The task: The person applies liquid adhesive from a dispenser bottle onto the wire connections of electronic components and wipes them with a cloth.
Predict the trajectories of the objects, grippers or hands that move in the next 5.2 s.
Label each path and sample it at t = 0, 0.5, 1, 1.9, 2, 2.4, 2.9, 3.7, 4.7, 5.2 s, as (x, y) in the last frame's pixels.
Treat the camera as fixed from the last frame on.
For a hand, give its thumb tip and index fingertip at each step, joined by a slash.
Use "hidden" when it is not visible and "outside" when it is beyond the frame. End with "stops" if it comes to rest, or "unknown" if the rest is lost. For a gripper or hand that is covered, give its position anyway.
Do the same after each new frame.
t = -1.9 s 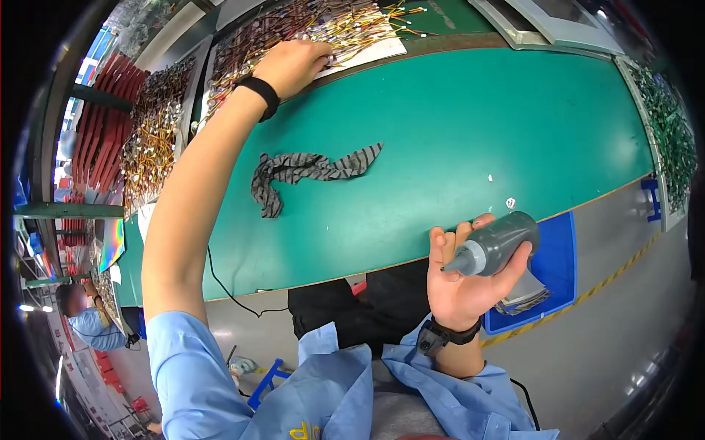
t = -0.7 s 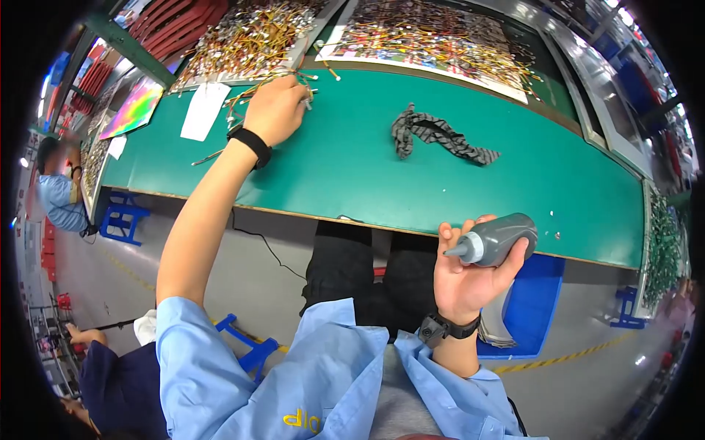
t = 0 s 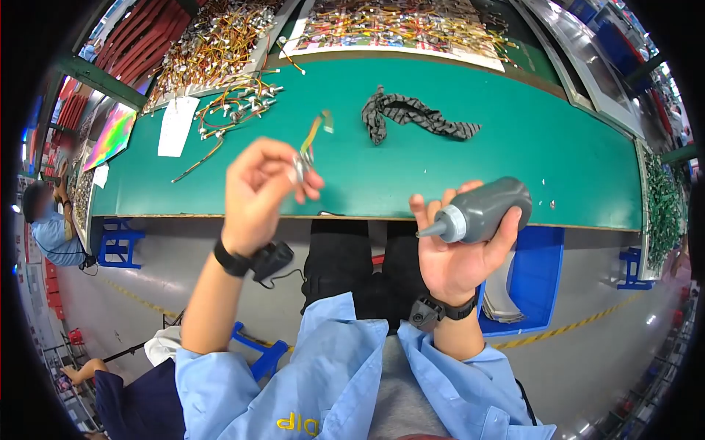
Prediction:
dark gray glue dispenser bottle: (485, 211) (441, 216) (515, 260) (557, 275) (559, 272) (560, 289) (554, 290) (554, 286) stops
potentiometer with colored wires: (305, 154) (373, 243) (427, 212) (481, 226) (475, 220) (467, 220) (466, 229) (469, 237) stops
left hand: (294, 171)/(298, 159) (367, 266)/(368, 255) (437, 264)/(441, 247) (478, 256)/(476, 232) (471, 256)/(470, 228) (458, 263)/(464, 233) (458, 273)/(469, 243) (463, 283)/(471, 253) (459, 282)/(470, 253) (458, 278)/(469, 250)
right hand: (521, 209)/(469, 186) (494, 208)/(417, 190) (539, 260)/(511, 231) (575, 287)/(553, 248) (578, 285)/(553, 245) (585, 333)/(571, 254) (572, 349)/(562, 255) (576, 330)/(563, 254) (572, 347)/(561, 258) (570, 335)/(558, 251)

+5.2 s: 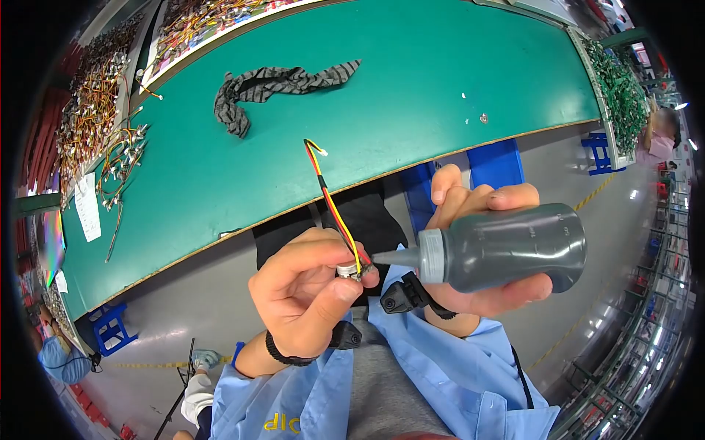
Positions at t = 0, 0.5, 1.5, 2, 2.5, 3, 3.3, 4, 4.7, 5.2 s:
dark gray glue dispenser bottle: (500, 250) (465, 155) (535, 129) (507, 126) (383, 135) (357, 155) (365, 160) (368, 162) (391, 217) (370, 208)
potentiometer with colored wires: (344, 229) (307, 222) outside hidden hidden hidden hidden hidden hidden hidden
potentiometer with colored wires: hidden hidden hidden hidden hidden (129, 151) (168, 175) (203, 164) (268, 249) (302, 256)
left hand: (352, 285)/(348, 248) (305, 280)/(311, 236) outside outside (122, 180)/(118, 170) (132, 160)/(129, 149) (171, 201)/(177, 185) (198, 199)/(193, 180) (278, 289)/(276, 259) (300, 279)/(298, 259)
right hand: (542, 320)/(496, 202) (509, 148)/(455, 135) (537, 120)/(545, 131) (510, 129)/(511, 124) (381, 124)/(359, 126) (373, 138)/(331, 151) (390, 139)/(335, 152) (401, 139)/(340, 153) (466, 178)/(323, 150) (444, 169)/(309, 158)

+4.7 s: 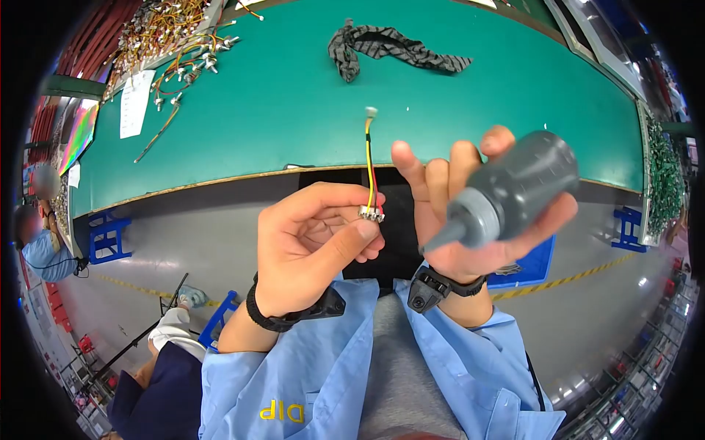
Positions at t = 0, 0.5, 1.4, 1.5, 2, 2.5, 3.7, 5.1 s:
dark gray glue dispenser bottle: (513, 190) (492, 178) (512, 239) (512, 239) (512, 242) (514, 244) (516, 246) (491, 113)
potentiometer with colored wires: (371, 185) (395, 206) (387, 203) (387, 202) (385, 203) (383, 205) (380, 201) (290, 133)
left hand: (366, 230)/(375, 197) (383, 229)/(390, 207) (377, 243)/(376, 208) (386, 245)/(379, 209) (386, 246)/(380, 212) (383, 244)/(377, 211) (383, 240)/(377, 208) (268, 186)/(282, 142)
right hand: (571, 181)/(484, 110) (556, 169)/(457, 114) (558, 293)/(531, 174) (556, 293)/(528, 177) (552, 298)/(527, 185) (549, 308)/(530, 190) (544, 320)/(529, 197) (514, 113)/(476, 99)

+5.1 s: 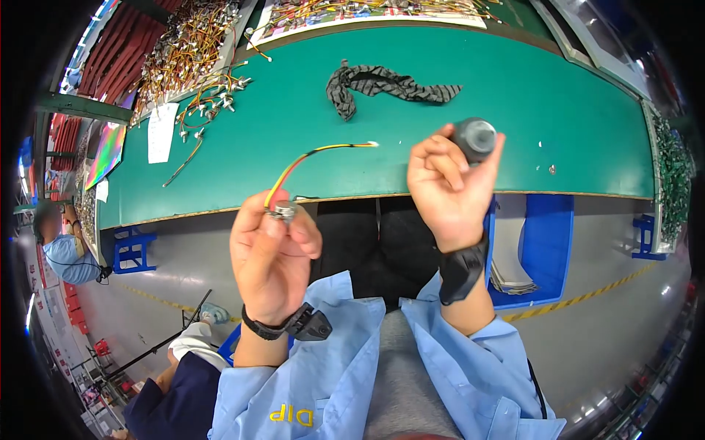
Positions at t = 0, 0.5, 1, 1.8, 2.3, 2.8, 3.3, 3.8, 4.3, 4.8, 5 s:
dark gray glue dispenser bottle: (475, 140) (469, 125) stops
gray striped cloth: (383, 84) (383, 84) (383, 84) (346, 137) (342, 186) (342, 184) (344, 182) (345, 184) (342, 195) stops
potentiometer with colored wires: (284, 179) (227, 160) (236, 170) (248, 172) (253, 170) (271, 173) (276, 170) (277, 169) stops
left hand: (268, 220)/(279, 186) (219, 194)/(226, 167) (228, 201)/(233, 177) (244, 200)/(246, 177) (251, 196)/(258, 174) (263, 198)/(267, 176) (268, 196)/(273, 173) (269, 195)/(274, 174) (265, 192)/(274, 174) stops
right hand: (498, 136)/(454, 130) (465, 137)/(410, 144) (325, 120)/(331, 108) (304, 173)/(289, 160) (292, 183)/(288, 168) (286, 176)/(284, 166) (286, 172)/(285, 165) (289, 177)/(286, 169) (298, 181)/(284, 174) stops

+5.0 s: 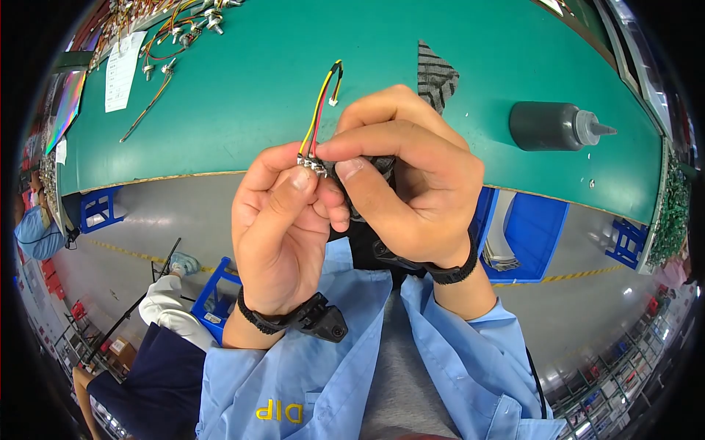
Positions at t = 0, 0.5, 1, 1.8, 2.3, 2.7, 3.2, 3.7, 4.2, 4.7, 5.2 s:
gray striped cloth: (382, 167) (406, 96) (403, 95) (422, 55) (374, 39) stops
potentiometer with colored wires: (314, 132) (326, 135) (333, 136) (284, 165) (278, 179) outside hidden hidden outside hidden hidden
potentiometer with colored wires: (151, 103) (151, 103) (151, 103) (151, 103) (151, 103) (151, 103) (151, 103) (151, 103) (151, 103) (151, 103) (158, 88)
left hand: (289, 169)/(307, 139) (295, 168)/(323, 143) (306, 171)/(334, 140) (278, 227)/(267, 169) (272, 246)/(249, 189) unknown
right hand: (349, 159)/(334, 149) (359, 161)/(345, 156) (370, 170)/(357, 162) (399, 65)/(396, 47) (485, 154)/(479, 182) (553, 184)/(522, 178) (574, 197)/(538, 190) (575, 227)/(548, 218) (572, 224)/(547, 213) (603, 185)/(561, 104) (590, 151)/(566, 119)

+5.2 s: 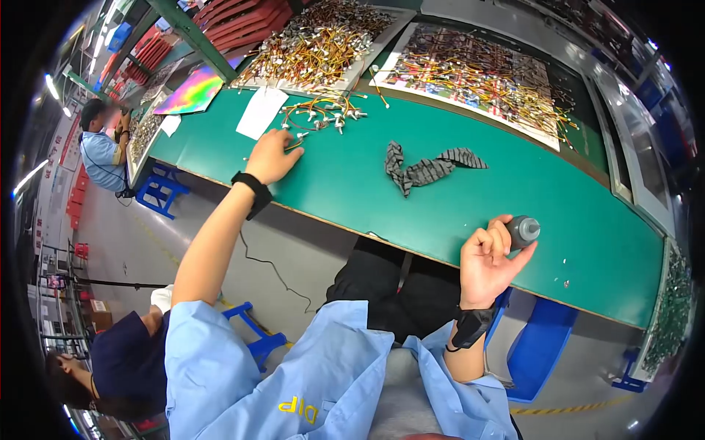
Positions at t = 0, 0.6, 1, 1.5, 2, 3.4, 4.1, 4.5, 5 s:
dark gray glue dispenser bottle: (521, 232) (489, 247) (467, 273) (496, 297) (492, 307) (481, 317) (486, 319) stops
potentiometer with colored wires: (291, 144) (313, 203) (386, 277) (418, 276) (398, 265) (406, 269) (411, 275) stops
left hand: (294, 150)/(291, 143) (307, 203)/(306, 203) (390, 276)/(383, 279) (418, 293)/(424, 280) (404, 282)/(408, 264) (396, 293)/(407, 278) (405, 305)/(413, 284) stops
right hand: (537, 239)/(514, 218) (511, 260)/(471, 230) (484, 298)/(443, 251) (509, 333)/(500, 259) (497, 348)/(502, 268) (469, 359)/(476, 281) (483, 355)/(484, 285) (482, 352)/(483, 283) (485, 347)/(489, 283)

